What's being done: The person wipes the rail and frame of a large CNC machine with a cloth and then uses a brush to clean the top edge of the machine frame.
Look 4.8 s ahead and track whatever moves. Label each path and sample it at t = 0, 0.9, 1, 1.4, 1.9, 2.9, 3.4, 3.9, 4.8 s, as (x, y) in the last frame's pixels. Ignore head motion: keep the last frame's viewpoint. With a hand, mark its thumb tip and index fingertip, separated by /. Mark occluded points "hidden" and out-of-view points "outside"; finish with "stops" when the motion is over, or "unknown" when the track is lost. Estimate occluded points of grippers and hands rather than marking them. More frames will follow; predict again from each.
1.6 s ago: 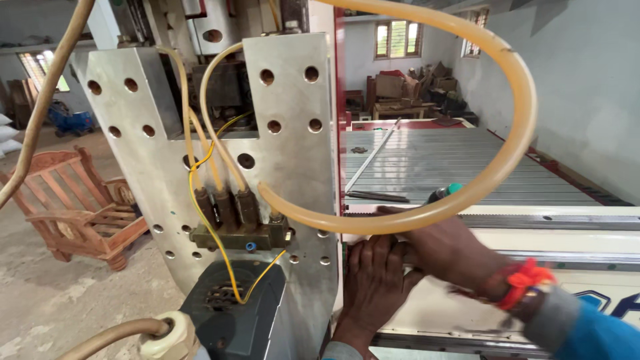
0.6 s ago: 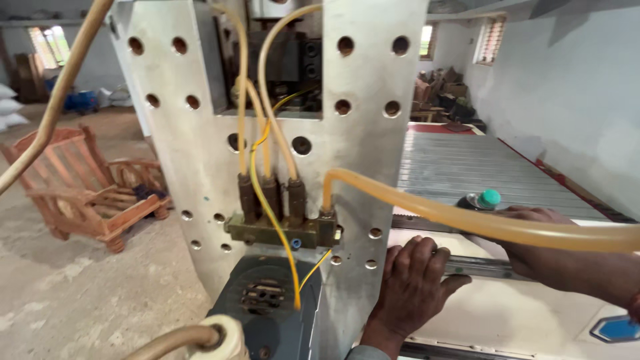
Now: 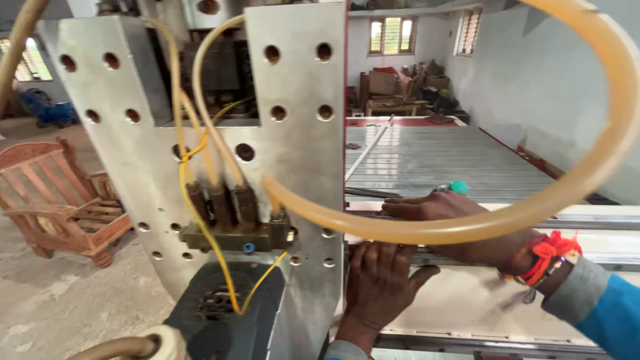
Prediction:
small reddish-brown abrasive cloth: hidden hidden hidden hidden hidden (581, 221) outside outside outside
left hand: (434, 272)/(409, 239) (440, 273)/(413, 238) (442, 274)/(417, 240) (445, 273)/(420, 239) (442, 272)/(415, 241) (447, 275)/(421, 247) (454, 285)/(425, 259) (459, 302)/(443, 272) outside/(634, 345)
right hand: (428, 238)/(395, 210) (440, 243)/(400, 212) (449, 238)/(410, 209) (423, 234)/(385, 215) (409, 239)/(392, 225) (583, 250)/(570, 211) outside outside outside

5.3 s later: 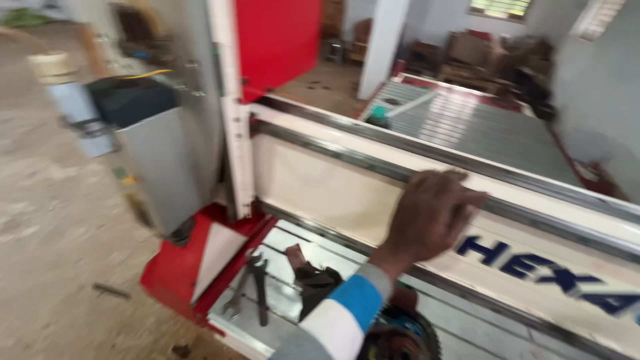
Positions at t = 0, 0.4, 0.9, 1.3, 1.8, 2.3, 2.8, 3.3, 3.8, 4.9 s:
small reddish-brown abrasive cloth: (472, 200) (395, 181) (319, 163) (270, 151) (269, 153) (268, 151) (263, 150) (256, 149) (324, 96) (393, 119)
red-handled paintbrush: (616, 201) (455, 138) (293, 75) (288, 74) (319, 87) (363, 97) (389, 107) (383, 119) (393, 118) (458, 140)
left hand: (469, 207)/(473, 195) (366, 189)/(371, 173) (267, 156)/(264, 145) (269, 158)/(265, 149) (269, 158)/(265, 147) (268, 157)/(265, 146) (263, 151)/(258, 145) (258, 147)/(253, 137) (323, 89)/(312, 92) (389, 113)/(374, 111)

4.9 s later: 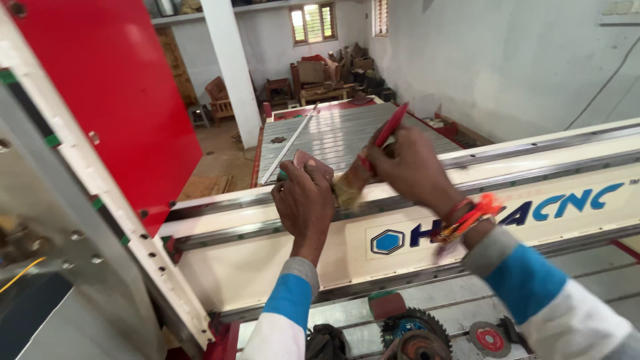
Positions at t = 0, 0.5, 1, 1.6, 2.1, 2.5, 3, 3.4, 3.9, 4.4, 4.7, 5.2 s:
small reddish-brown abrasive cloth: (314, 167) (341, 159) (382, 152) (424, 146) (518, 130) (502, 135) (577, 111) (627, 99) outside outside outside outside
red-handled paintbrush: (372, 155) (472, 117) (585, 114) (631, 108) outside (573, 128) (636, 91) outside outside outside outside outside
left hand: (308, 164)/(293, 167) (341, 153)/(324, 157) (382, 148)/(363, 150) (426, 145)/(405, 147) (520, 124)/(496, 130) (509, 127)/(484, 135) (583, 106)/(550, 109) (636, 94)/(604, 101) outside outside outside outside
right hand: (385, 151)/(397, 154) (467, 120)/(478, 113) (573, 106)/(590, 107) (618, 101)/(628, 97) outside (598, 118)/(600, 112) outside outside outside outside outside outside

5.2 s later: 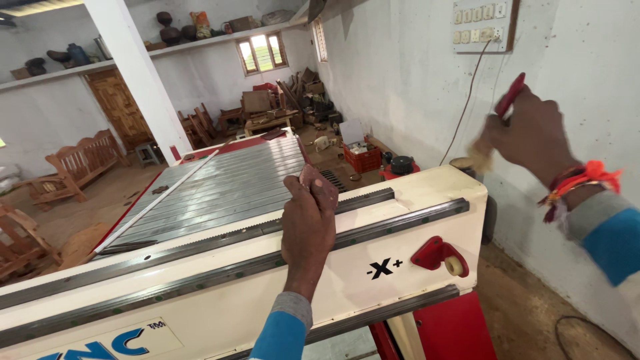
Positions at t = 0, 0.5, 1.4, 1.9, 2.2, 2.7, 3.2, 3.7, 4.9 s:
small reddish-brown abrasive cloth: (319, 184) (321, 184) (321, 178) (324, 174) (327, 175) (326, 175) (328, 174) (346, 187) (464, 208)
red-handled paintbrush: (497, 120) (412, 154) (418, 179) (416, 182) (417, 182) (472, 173) (455, 190) (422, 204) (422, 204)
left hand: (318, 180)/(304, 184) (321, 182)/(306, 183) (331, 181)/(319, 183) (336, 181)/(321, 181) (339, 182)/(322, 180) (337, 180)/(318, 177) (339, 181)/(323, 178) (338, 180)/(334, 186) (331, 188)/(329, 197)
right hand: (481, 121)/(497, 120) (420, 143)/(428, 145) (434, 145)/(435, 147) (429, 151)/(427, 158) (431, 152)/(429, 158) (482, 147)/(507, 136) (471, 171)/(484, 173) (466, 163)/(483, 148) (476, 210)/(472, 199)

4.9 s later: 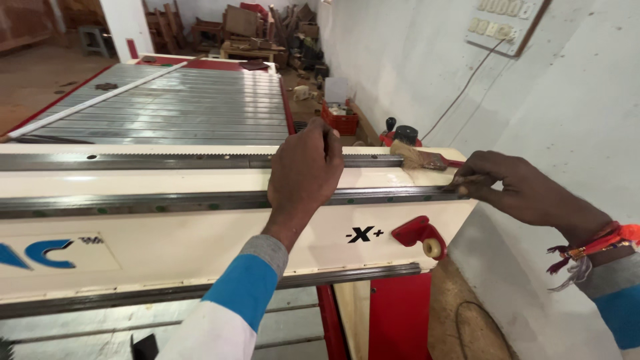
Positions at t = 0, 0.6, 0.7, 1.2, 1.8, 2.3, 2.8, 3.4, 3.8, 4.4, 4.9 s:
small reddish-brown abrasive cloth: (453, 187) (357, 186) (372, 186) (383, 187) (448, 188) (433, 176) (430, 169) (363, 175) (392, 177) (303, 176) (220, 183)
left hand: (335, 133)/(329, 143) (270, 173)/(244, 157) (276, 186)/(248, 159) (289, 221)/(260, 160) (286, 219)/(256, 159) (268, 208)/(239, 152) (269, 201)/(241, 147) (278, 203)/(248, 147) (276, 204)/(243, 151) (283, 210)/(253, 151) (173, 215)/(130, 151)
right hand: (464, 191)/(462, 180) (384, 195)/(377, 185) (391, 195)/(389, 183) (396, 193)/(393, 174) (434, 189)/(430, 170) (413, 180)/(410, 158) (417, 173)/(417, 159) (370, 180)/(370, 172) (387, 184)/(391, 178) (327, 187)/(329, 181) (239, 191)/(239, 181)

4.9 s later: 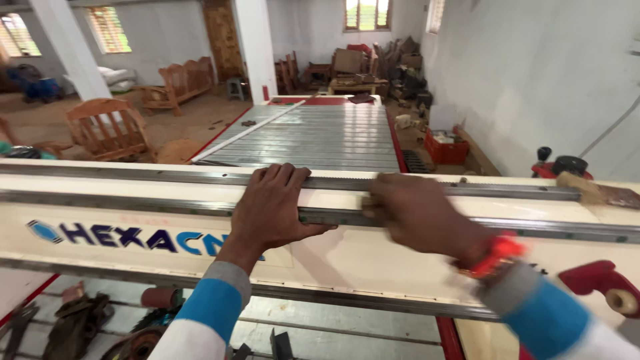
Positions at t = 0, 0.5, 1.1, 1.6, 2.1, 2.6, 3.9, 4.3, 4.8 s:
small reddish-brown abrasive cloth: (371, 205) (342, 208) (297, 207) (271, 204) (281, 204) (288, 203) (223, 194) (134, 189) (134, 189)
left hand: (330, 229)/(300, 174) (300, 229)/(270, 175) (290, 230)/(265, 178) (293, 227)/(266, 177) (293, 228)/(258, 176) (291, 227)/(259, 177) (120, 211)/(95, 160) (105, 212)/(84, 161) (97, 209)/(76, 164)
right hand: (388, 213)/(388, 204) (360, 219)/(356, 208) (316, 216)/(317, 206) (298, 215)/(289, 198) (303, 214)/(301, 202) (306, 211)/(303, 200) (221, 203)/(230, 191) (151, 198)/(152, 183) (142, 199)/(140, 187)

